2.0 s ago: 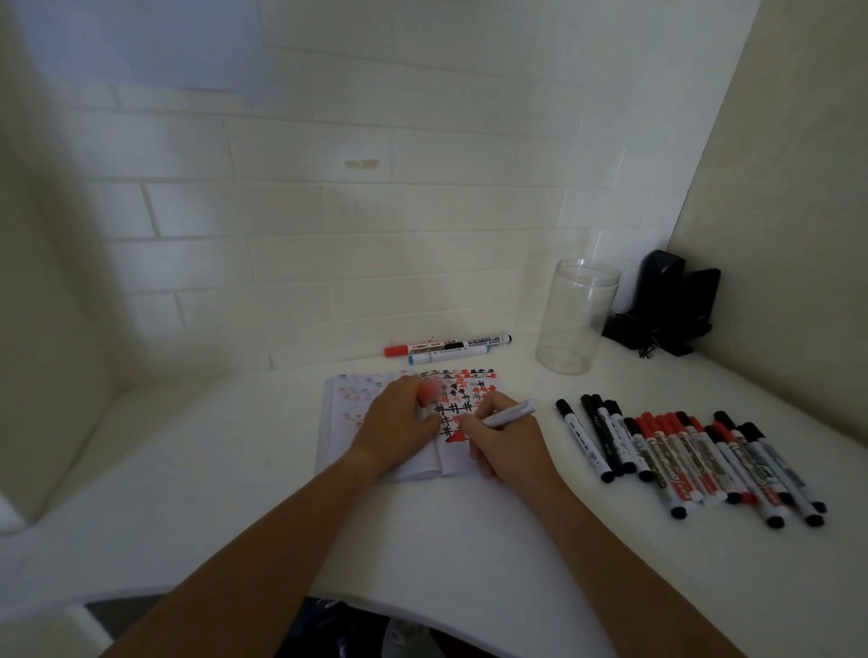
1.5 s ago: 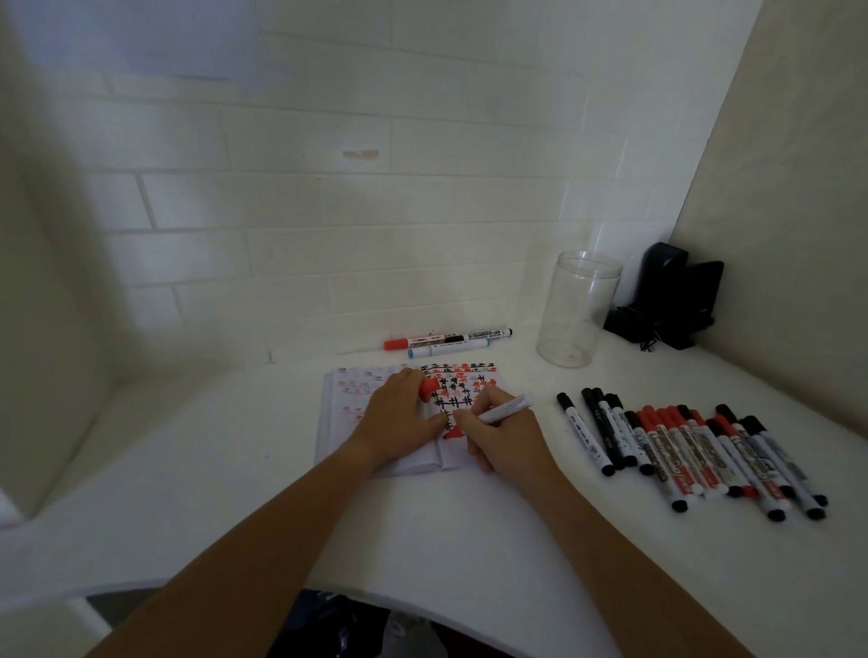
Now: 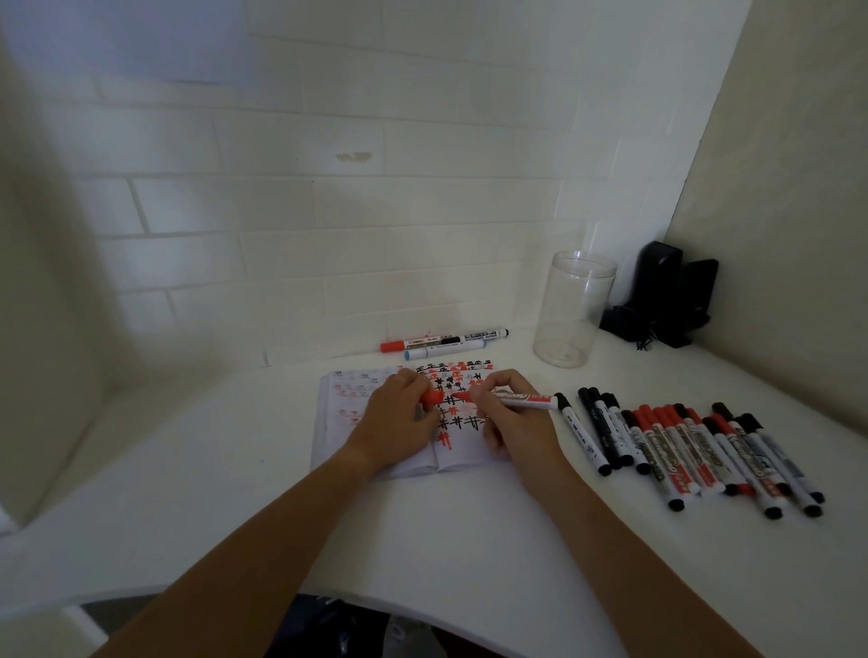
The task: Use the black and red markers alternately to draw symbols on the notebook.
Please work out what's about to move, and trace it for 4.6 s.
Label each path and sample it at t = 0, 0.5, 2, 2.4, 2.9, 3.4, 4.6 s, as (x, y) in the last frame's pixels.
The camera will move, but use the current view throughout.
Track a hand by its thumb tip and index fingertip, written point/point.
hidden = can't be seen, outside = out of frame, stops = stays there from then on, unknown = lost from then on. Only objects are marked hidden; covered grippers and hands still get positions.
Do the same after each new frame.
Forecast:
white marker with red cap: (510, 399) (491, 403) (447, 410) (497, 392) (840, 525) outside hidden
left hand: (437, 410)/(428, 405) (459, 405)/(450, 412) (425, 402)/(429, 386) (428, 402)/(440, 404) (746, 513)/(770, 519) outside (766, 479)/(771, 489)
right hand: (475, 386)/(485, 398) (460, 400)/(466, 399) (454, 415)/(458, 411) (501, 411)/(514, 416) (843, 548)/(866, 565) outside outside

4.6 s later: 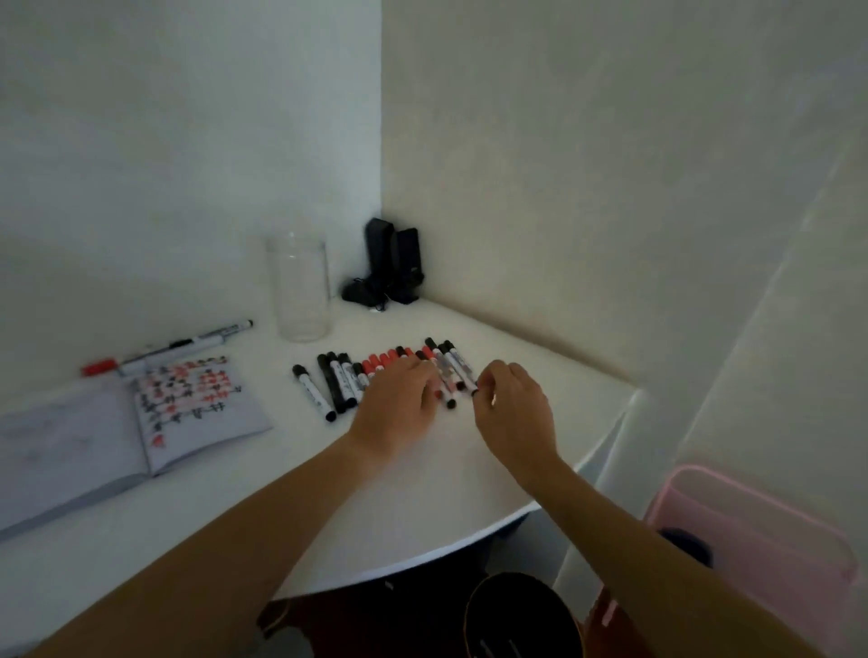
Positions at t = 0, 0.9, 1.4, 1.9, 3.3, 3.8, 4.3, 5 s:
white marker with blue end: (172, 355) (173, 350) (204, 370) (190, 405) (220, 419) (229, 383) (234, 384) (237, 383)
left hand: (427, 380)/(434, 386) (126, 357)/(137, 356) (157, 380)/(177, 362) (180, 399)/(182, 408) (140, 379)/(151, 407) (145, 381)/(158, 406) (152, 383)/(161, 406) (170, 399)/(171, 401)
right hand: (487, 387)/(484, 387) (243, 394)/(233, 399) (225, 379)/(223, 352) (183, 401)/(198, 399) (181, 400)/(188, 390) (194, 405)/(191, 413) (205, 404)/(217, 418) (211, 409)/(216, 422)

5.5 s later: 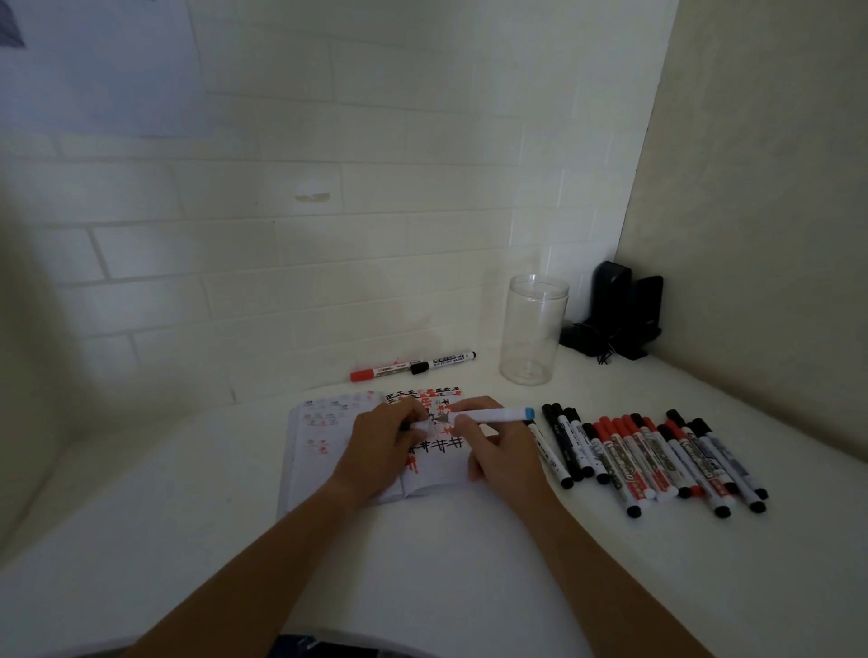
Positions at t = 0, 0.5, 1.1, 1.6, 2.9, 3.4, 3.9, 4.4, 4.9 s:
white marker with blue end: (491, 417) (477, 421) (469, 419) (450, 431) (460, 426) (638, 445) outside outside hidden
left hand: (425, 424)/(424, 423) (431, 428)/(436, 423) (435, 422)/(437, 422) (429, 435)/(437, 422) (426, 430)/(428, 416) (607, 453)/(620, 425) outside outside outside
right hand: (462, 416)/(456, 413) (453, 423)/(446, 418) (488, 398)/(481, 412) (456, 417)/(461, 445) (463, 438)/(460, 424) (708, 507)/(715, 493) outside outside outside

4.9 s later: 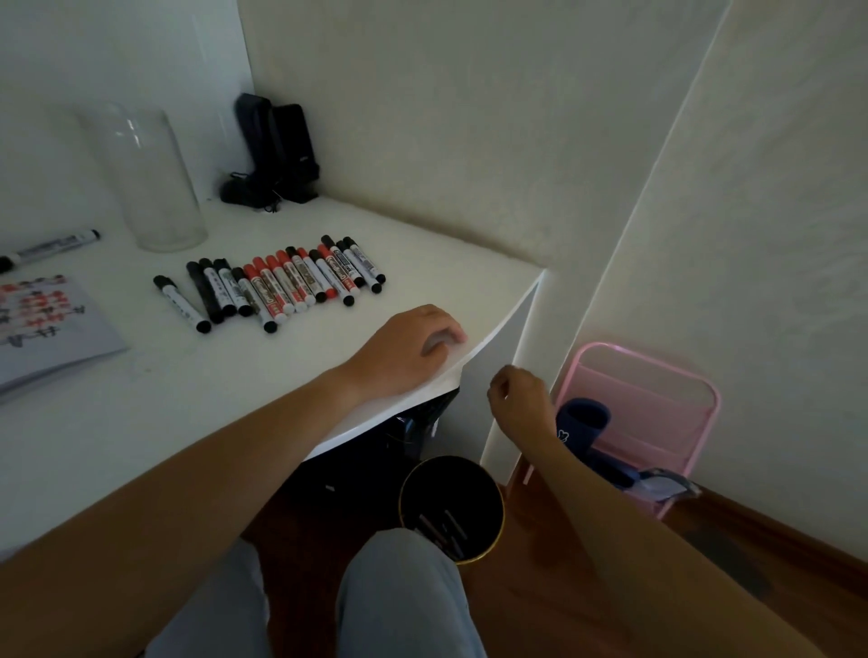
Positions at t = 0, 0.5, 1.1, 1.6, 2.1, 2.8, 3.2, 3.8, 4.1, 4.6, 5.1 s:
white marker with blue end: hidden hidden hidden hidden hidden (435, 492) (435, 492) (435, 492) (435, 492) (450, 510) (472, 476)
left hand: (439, 344)/(461, 339) (393, 323)/(408, 328) (297, 328)/(306, 330) (299, 327)/(311, 326) (340, 322)/(351, 328) (492, 355)/(502, 366) (430, 463)/(441, 450) (420, 497)/(422, 498) (424, 481)/(429, 476) stops
right hand: (496, 387)/(494, 390) (417, 295)/(418, 298) (323, 304)/(324, 311) (332, 303)/(333, 309) (371, 307)/(374, 312) (514, 401)/(519, 406) (473, 479)/(476, 479) (440, 505)/(438, 490) (429, 515)/(425, 494) (430, 527)/(429, 512) (456, 482)/(458, 483)

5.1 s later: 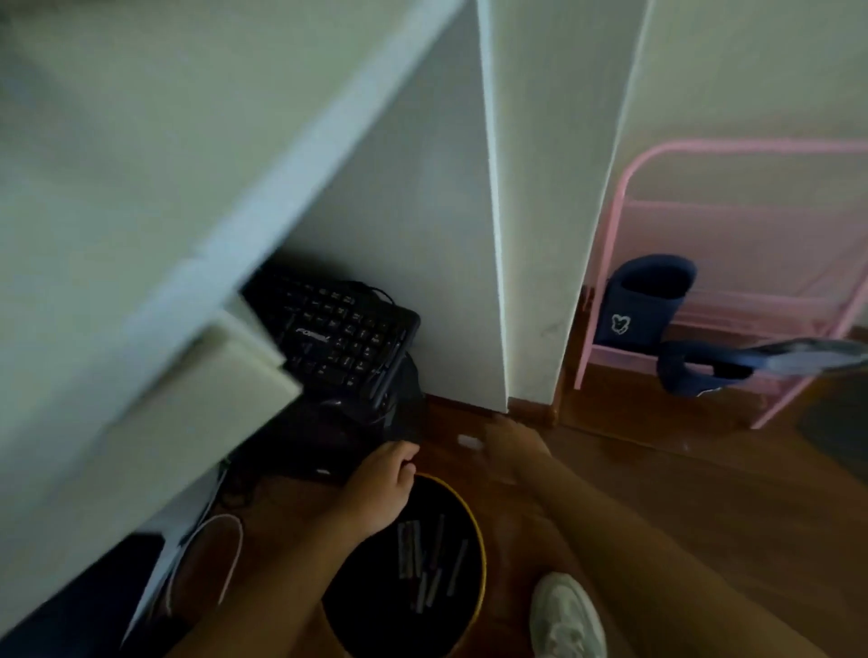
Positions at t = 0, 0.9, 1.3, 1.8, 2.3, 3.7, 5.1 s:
left hand: (409, 461)/(417, 446) outside unknown
right hand: (470, 441)/(475, 436) (296, 456)/(329, 463) unknown

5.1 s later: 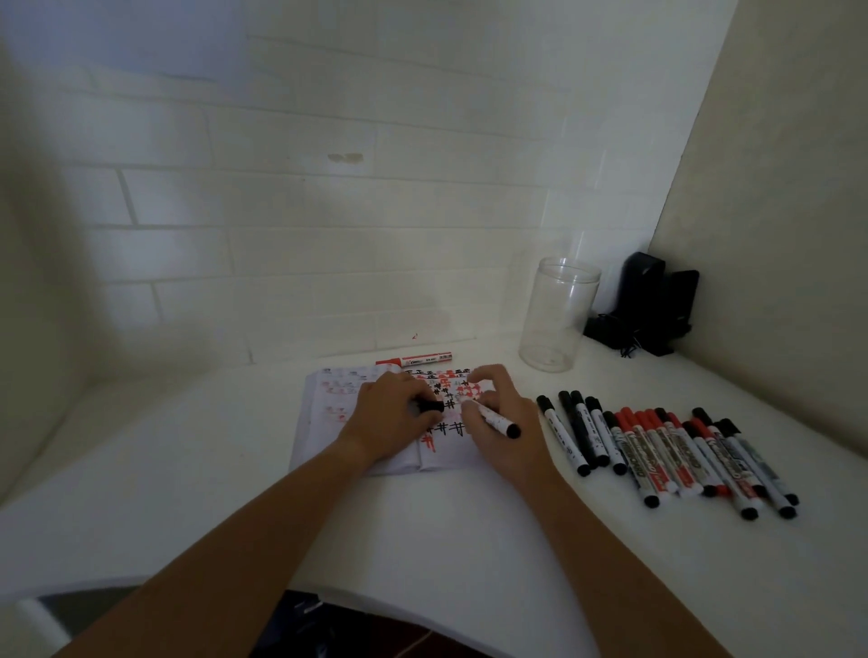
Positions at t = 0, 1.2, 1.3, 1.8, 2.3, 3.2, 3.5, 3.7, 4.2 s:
white marker with black cap: (491, 418) (499, 409) (493, 413) (503, 408) (511, 402) (465, 396) (473, 420) (493, 428) (508, 431)
left hand: (445, 411)/(436, 405) (445, 412)/(437, 404) (445, 412)/(437, 405) (444, 411)/(437, 403) (437, 405)/(449, 395) (429, 392)/(436, 379) (436, 408)/(455, 372) (436, 407)/(446, 357) (417, 400)/(435, 379)
right hand: (472, 399)/(470, 391) (466, 414)/(472, 423) (465, 418)/(468, 425) (469, 420)/(481, 430) (475, 396)/(477, 400) (481, 388)/(484, 397) (444, 405)/(455, 414) (438, 407)/(478, 438) (458, 397)/(485, 433)

